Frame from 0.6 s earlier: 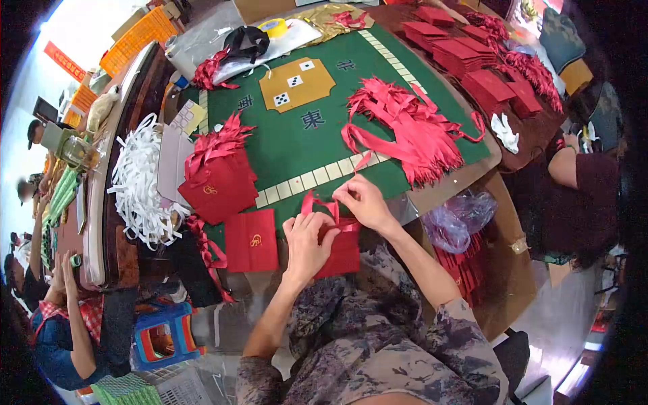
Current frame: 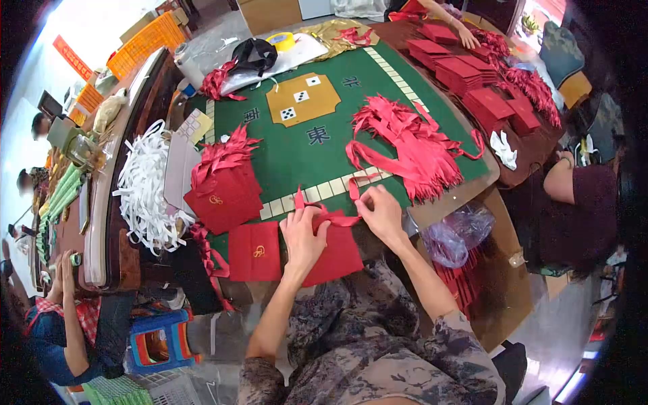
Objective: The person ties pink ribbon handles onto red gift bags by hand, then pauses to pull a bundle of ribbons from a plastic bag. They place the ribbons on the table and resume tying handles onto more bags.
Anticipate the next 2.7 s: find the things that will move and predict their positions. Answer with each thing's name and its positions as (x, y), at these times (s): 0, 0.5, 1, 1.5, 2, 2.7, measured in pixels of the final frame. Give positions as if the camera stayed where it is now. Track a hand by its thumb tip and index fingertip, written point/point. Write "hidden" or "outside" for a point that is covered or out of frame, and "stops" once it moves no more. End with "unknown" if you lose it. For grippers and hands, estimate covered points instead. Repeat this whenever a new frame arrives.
red gift bag with gold logo: (332, 253) (317, 248) (313, 246) (312, 246) (313, 246) (319, 257)
pink ribbon handle: (341, 218) (335, 224) (339, 242) (329, 242) (303, 232) (306, 240)
left hand: (326, 221)/(319, 214) (329, 232)/(333, 229) (325, 254)/(322, 245) (312, 267)/(314, 263) (291, 236)/(288, 224) (296, 242)/(296, 239)
right hand: (357, 202)/(365, 201) (338, 263)/(338, 257) (350, 257)/(351, 249) (324, 270)/(323, 257) (310, 237)/(308, 231) (311, 246)/(315, 241)

